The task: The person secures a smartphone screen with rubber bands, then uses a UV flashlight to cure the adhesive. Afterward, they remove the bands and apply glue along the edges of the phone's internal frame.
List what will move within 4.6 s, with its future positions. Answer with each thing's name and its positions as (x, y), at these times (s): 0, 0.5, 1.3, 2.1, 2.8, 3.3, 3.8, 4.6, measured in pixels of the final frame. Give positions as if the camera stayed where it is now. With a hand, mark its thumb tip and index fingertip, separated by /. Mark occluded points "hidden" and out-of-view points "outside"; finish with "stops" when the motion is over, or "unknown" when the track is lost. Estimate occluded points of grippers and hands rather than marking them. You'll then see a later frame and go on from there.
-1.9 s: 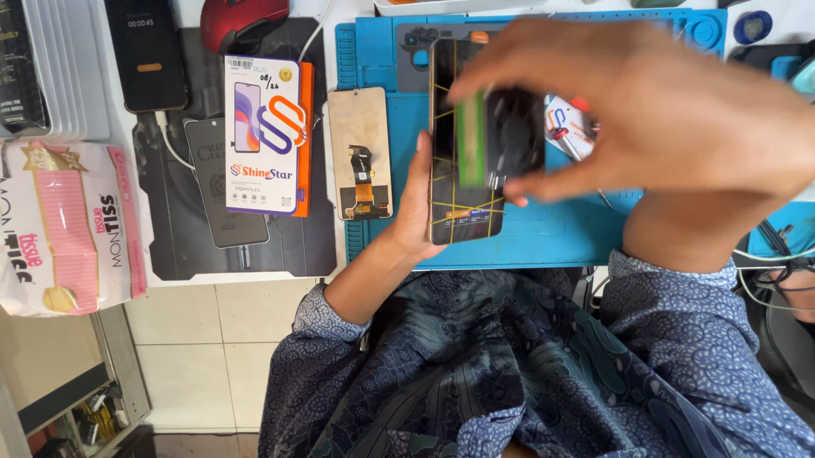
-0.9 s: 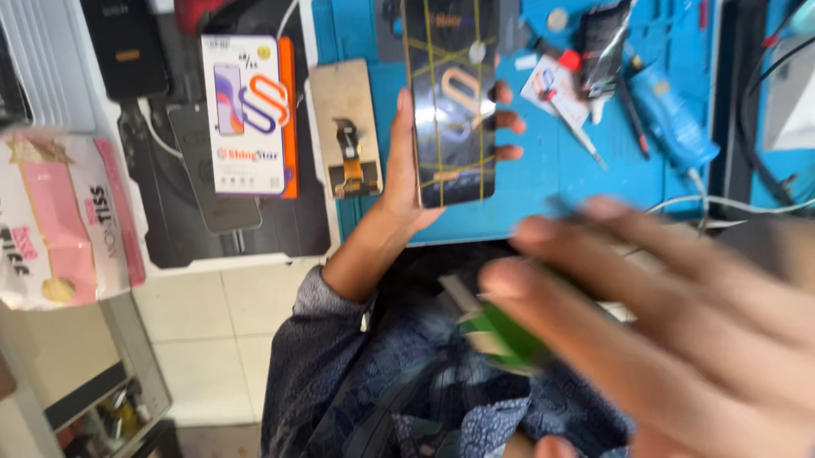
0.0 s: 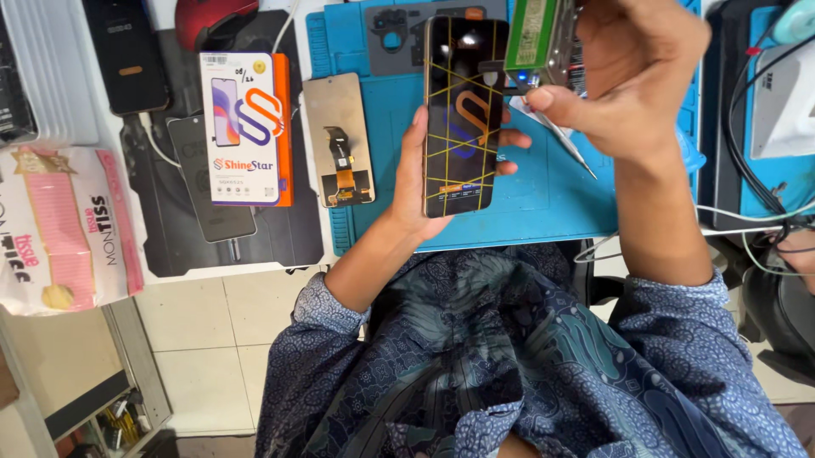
green and black UV lamp with fan: (541, 38) (503, 95) hidden (511, 109) (495, 129) (503, 85) (527, 36) (493, 96)
right hand: (534, 96)/outside (509, 153)/(521, 45) unknown

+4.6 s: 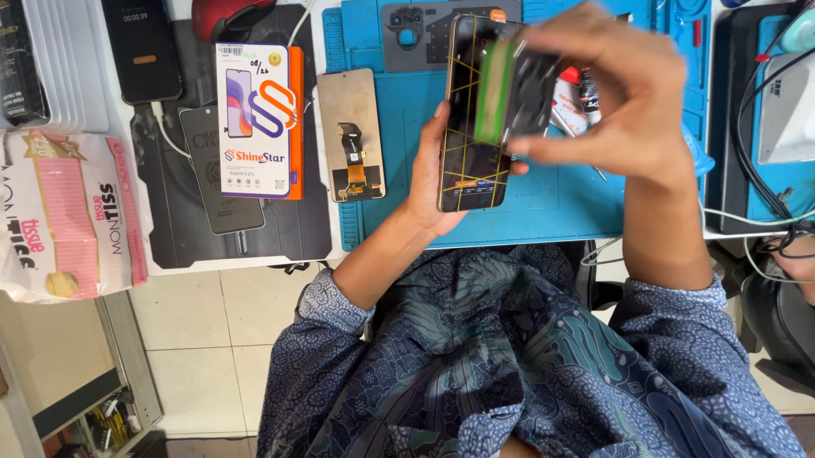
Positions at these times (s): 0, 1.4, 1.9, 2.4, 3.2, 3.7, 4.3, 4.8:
green and black UV lamp with fan: (514, 95) (505, 135) (547, 56) (555, 43) (564, 37) (522, 173) (573, 56) (565, 47)
left hand: (439, 102)/(511, 116) (440, 103)/(508, 105) (439, 103)/(512, 109) (439, 103)/(512, 106) (438, 98)/(509, 102) (422, 103)/(487, 96) (448, 112)/(514, 112) (448, 113)/(513, 113)
right hand: (517, 144)/(534, 45) (520, 176)/(519, 82) (533, 118)/(570, 11) (533, 100)/outside (555, 88)/(596, 8) (544, 205)/(512, 128) (568, 116)/(614, 7) (557, 108)/outside

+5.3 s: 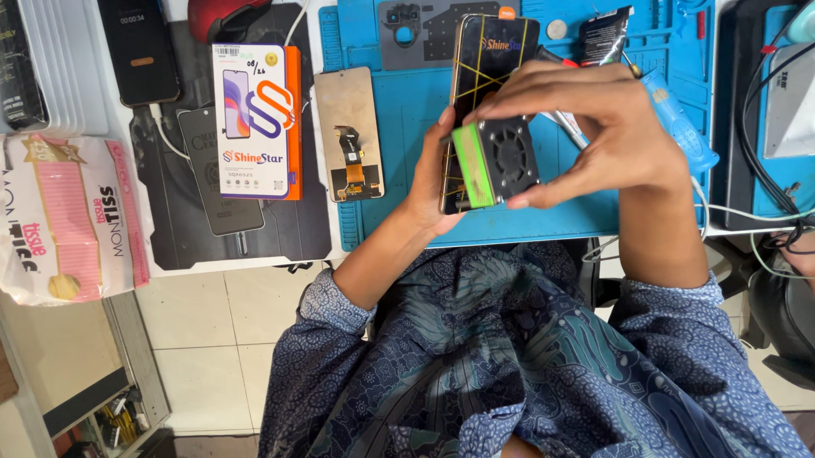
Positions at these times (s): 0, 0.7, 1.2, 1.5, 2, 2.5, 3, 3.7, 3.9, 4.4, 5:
smartphone with ShineStar screen film: (486, 112) (485, 111) (469, 111) (453, 106) (491, 120) (488, 115) (489, 127) (492, 132) (492, 125) (488, 132) (492, 135)
green and black UV lamp with fan: (497, 162) (498, 160) (551, 56) (519, 165) (563, 49) (507, 175) (555, 83) (558, 77) (502, 167) (522, 128) (553, 57)
left hand: (443, 110)/(500, 113) (441, 107)/(499, 111) (419, 95)/(501, 102) (409, 99)/(480, 87) (455, 116)/(518, 114) (448, 118)/(500, 118) (451, 121)/(514, 116) (456, 127)/(517, 126) (443, 123)/(499, 127) (447, 121)/(509, 134) (452, 126)/(522, 128)
right hand: (514, 193)/(502, 103) (518, 191)/(505, 102) (548, 116)/(574, 19) (541, 203)/(509, 121) (562, 113)/(604, 2) (530, 206)/(509, 120) (548, 147)/(573, 29) (547, 141)/(582, 28) (517, 199)/(511, 113) (527, 180)/(538, 79) (544, 121)/(583, 5)

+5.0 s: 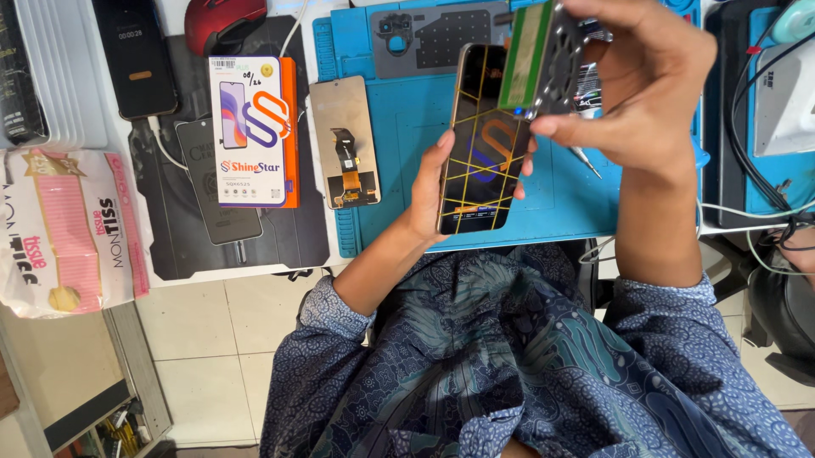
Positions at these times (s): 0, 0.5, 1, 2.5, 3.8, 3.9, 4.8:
smartphone with ShineStar screen film: (485, 137) (448, 124) (481, 131) (480, 133) stops
green and black UV lamp with fan: (541, 60) (525, 123) (499, 151) (496, 196) (560, 54) (554, 59) (539, 105)
left hand: (445, 129)/(515, 129) (402, 116)/(473, 110) (447, 133)/(495, 131) (430, 125)/(485, 118) (427, 107)/(510, 117) (426, 107)/(509, 116) (418, 111)/(498, 115)
right hand: (534, 122)/(569, 7) (532, 173)/(527, 80) (519, 194)/(506, 107) (519, 228)/(482, 156) (558, 105)/(608, 5) (553, 110)/(598, 10) (554, 156)/(561, 49)

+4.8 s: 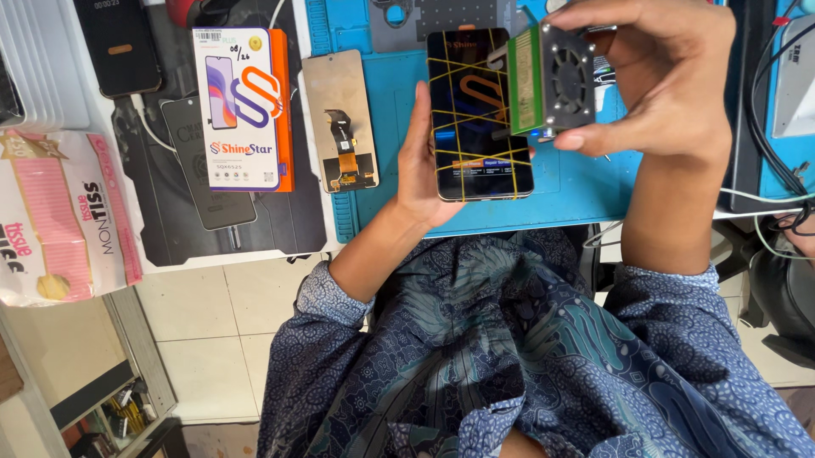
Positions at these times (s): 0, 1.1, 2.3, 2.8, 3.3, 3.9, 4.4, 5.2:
smartphone with ShineStar screen film: (479, 114) (461, 120) (460, 93) (463, 102) (459, 103) (455, 102) (458, 103) (405, 82)
green and black UV lamp with fan: (551, 79) (635, 196) hidden (665, 24) stops
yellow rubber band: hidden (475, 188) (471, 150) (475, 163) (472, 166) (472, 167) (495, 161) (472, 143)
left hand: (417, 88)/(503, 93) (372, 110)/(491, 70) (370, 79)/(490, 61) (375, 84)/(496, 66) (373, 89)/(489, 77) (370, 88)/(491, 80) (385, 101)/(486, 83) (354, 94)/(413, 47)
right hand: (563, 137)/(575, 17) (623, 280)/(663, 141) unknown

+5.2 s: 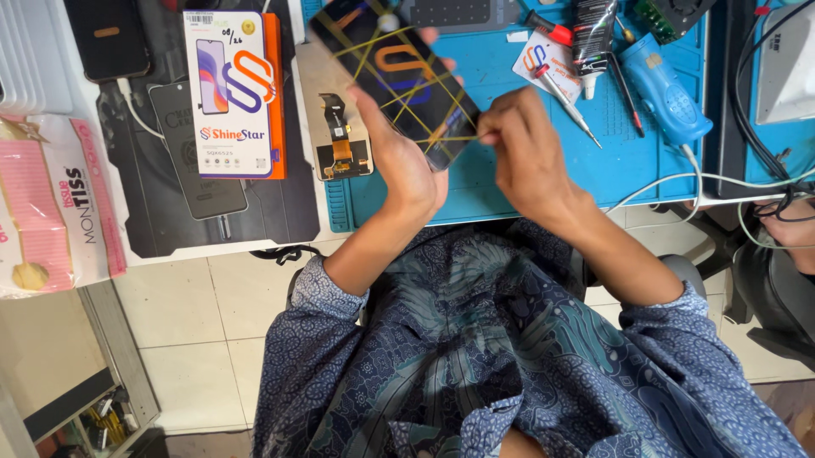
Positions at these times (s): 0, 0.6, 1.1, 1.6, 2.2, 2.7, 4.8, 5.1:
smartphone with ShineStar screen film: (397, 76) (381, 62) (397, 61) (409, 72) (372, 73) (446, 88) (470, 96) (475, 91)
yellow rubber band: (463, 137) (531, 18) hidden hidden hidden hidden hidden hidden
yellow rubber band: hidden (395, 82) (412, 83) (442, 92) (482, 107) hidden hidden hidden
yellow rubber band: hidden hidden (376, 23) (396, 29) (343, 37) (478, 29) hidden hidden
left hand: (347, 88)/(405, 42) (326, 76)/(381, 28) (338, 63)/(417, 24) (335, 58)/(424, 32) (302, 78)/(383, 19) (374, 63)/(484, 45) (409, 50)/(518, 66) (407, 65)/(502, 73)
right hand: (499, 133)/(487, 124) (554, 5)/(546, 7) (491, 44)/(500, 32) (476, 78)/(469, 77) (525, 104)/(512, 107) (546, 16)/(554, 3) outside (562, 32)/(564, 25)

